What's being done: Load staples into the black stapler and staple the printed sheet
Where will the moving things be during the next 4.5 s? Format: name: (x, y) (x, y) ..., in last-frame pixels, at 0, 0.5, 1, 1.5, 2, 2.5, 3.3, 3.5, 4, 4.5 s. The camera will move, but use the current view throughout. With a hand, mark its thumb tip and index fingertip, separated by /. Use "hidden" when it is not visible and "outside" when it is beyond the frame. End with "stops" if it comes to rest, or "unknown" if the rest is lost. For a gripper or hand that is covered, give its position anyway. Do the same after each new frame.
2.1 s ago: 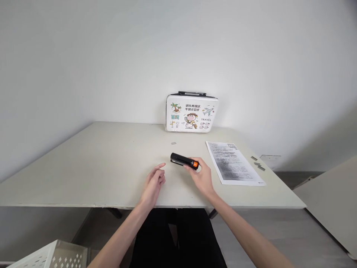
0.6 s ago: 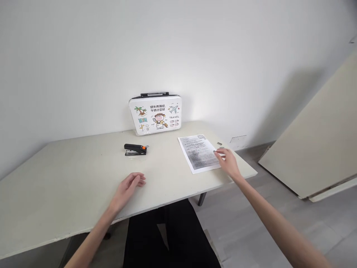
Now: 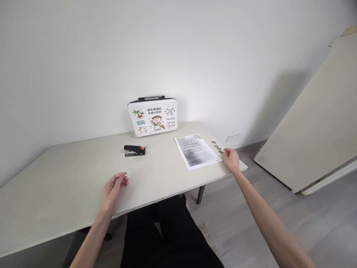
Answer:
printed paper sheet: (196, 150) (196, 150) (196, 150) (196, 150) (196, 150) (196, 150) (179, 164) (159, 175) (138, 185) (137, 186)
left hand: (124, 175)/(126, 175) (124, 176)/(126, 176) (127, 176)/(129, 177) (125, 177)/(128, 179) (135, 179)/(137, 178) (143, 162)/(141, 157) (140, 161)/(139, 158) (140, 167)/(137, 161) (128, 179)/(125, 171) (129, 164)/(128, 156)
right hand: (224, 151)/(223, 150) (225, 153)/(223, 152) (224, 154)/(222, 153) (223, 155)/(221, 155) (222, 156)/(219, 156) (216, 157)/(215, 154) (195, 175)/(190, 169) (175, 186)/(170, 179) (178, 173)/(175, 172) (178, 173)/(176, 175)

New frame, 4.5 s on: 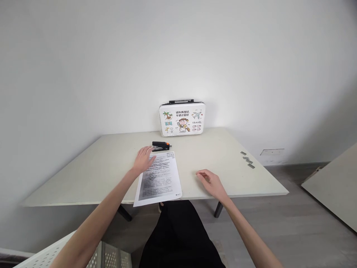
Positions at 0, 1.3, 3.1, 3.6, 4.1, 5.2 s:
black stapler with orange button: (161, 145) (202, 173) (204, 172) stops
short silver staple strip: (171, 146) (171, 146) hidden (179, 157) (183, 171) hidden
left hand: (155, 156)/(155, 149) (198, 174)/(199, 169) unknown
right hand: (199, 174)/(197, 176) (214, 165)/(210, 166) (204, 173)/(205, 170) stops

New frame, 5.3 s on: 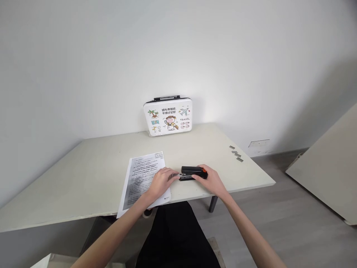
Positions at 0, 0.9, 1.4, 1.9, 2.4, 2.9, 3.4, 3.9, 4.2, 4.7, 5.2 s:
printed paper sheet: (145, 181) (145, 181) (147, 182) (149, 198) (159, 215) (158, 215) (157, 211) stops
left hand: (179, 176)/(179, 176) (184, 180)/(181, 178) (158, 156)/(156, 155) (159, 164)/(156, 162) (168, 173)/(166, 169) (174, 196)/(180, 186) (176, 203)/(182, 191) stops
right hand: (194, 175)/(196, 171) (194, 176)/(194, 172) (193, 176)/(193, 173) (193, 177)/(192, 174) (192, 178)/(193, 174) (190, 164)/(189, 168) (176, 163)/(178, 169) (176, 165)/(178, 169) stops

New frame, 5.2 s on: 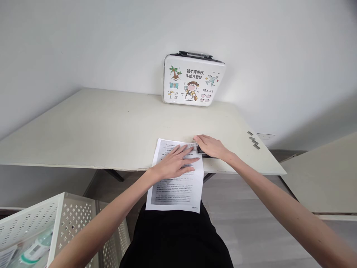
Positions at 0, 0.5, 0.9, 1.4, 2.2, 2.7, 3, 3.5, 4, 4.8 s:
black stapler with orange button: (207, 152) (209, 152) (208, 152) (205, 152) (209, 150) (235, 138) (241, 135) (241, 136) (236, 137) (183, 146)
printed paper sheet: (176, 174) (177, 173) (177, 173) (177, 173) (167, 173) (190, 150) (200, 143) (224, 134) (227, 136) (227, 136)
left hand: (194, 170)/(200, 160) (194, 170)/(199, 161) (195, 170)/(200, 161) (195, 170)/(200, 160) (183, 165)/(189, 155) (203, 139)/(204, 137) (190, 152)/(191, 141) (221, 147)/(216, 135) (204, 149)/(204, 139) (164, 139)/(165, 135)
right hand: (196, 137)/(194, 143) (198, 136)/(194, 141) (197, 137)/(194, 143) (197, 140)/(193, 142) (212, 154)/(211, 149) (238, 141)/(235, 141) (244, 140)/(241, 140) (246, 141)/(245, 139) (240, 142)/(239, 140) (195, 143)/(189, 143)

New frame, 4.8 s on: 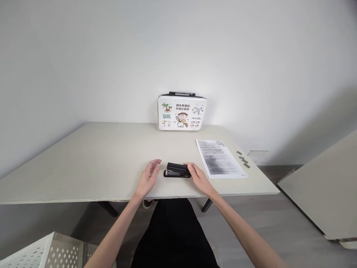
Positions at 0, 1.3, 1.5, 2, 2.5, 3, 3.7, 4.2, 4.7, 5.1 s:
black stapler with orange button: (178, 170) (181, 172) (183, 173) (182, 174) (186, 172) (191, 170) (167, 151) (155, 141) (155, 137) (155, 137)
short silver staple strip: hidden hidden hidden hidden hidden hidden (148, 174) (147, 174) (171, 165) (221, 160)
left hand: (160, 165)/(161, 162) (160, 163)/(168, 163) (162, 164)/(170, 162) (167, 168)/(171, 165) (167, 169)/(168, 166) (174, 173)/(173, 162) (147, 166)/(148, 163) (143, 167)/(146, 163) (167, 160)/(172, 155) (189, 155)/(193, 156)
right hand: (188, 167)/(184, 167) (195, 175)/(184, 173) (195, 179)/(183, 178) (195, 178)/(183, 178) (199, 177)/(186, 175) (203, 177)/(197, 170) (169, 152)/(171, 149) (159, 145)/(162, 140) (170, 168)/(172, 166) (225, 162)/(223, 162)

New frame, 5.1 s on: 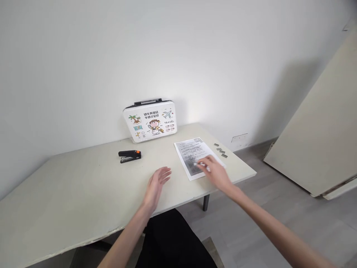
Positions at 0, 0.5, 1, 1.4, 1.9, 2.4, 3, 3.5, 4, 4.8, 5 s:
printed paper sheet: (198, 156) (198, 156) (198, 156) (196, 158) (160, 190) (137, 205) stops
short silver staple strip: (196, 164) (230, 158) (229, 162) (229, 162) (229, 162) (229, 162) (229, 162) (229, 162) hidden hidden hidden
left hand: (161, 170)/(166, 170) (132, 183)/(136, 185) (133, 185)/(137, 188) (133, 188)/(137, 190) (135, 191)/(137, 188) (128, 199)/(127, 190) (126, 199)/(125, 190) (126, 199)/(126, 190) stops
right hand: (199, 166)/(198, 166) (231, 159)/(231, 158) (227, 165)/(229, 164) (205, 176)/(204, 167) (171, 216)/(168, 200) (206, 191)/(203, 190) (208, 186)/(206, 187) (219, 179)/(223, 169) (215, 168)/(230, 157) (213, 160)/(227, 151) (212, 155)/(225, 146)

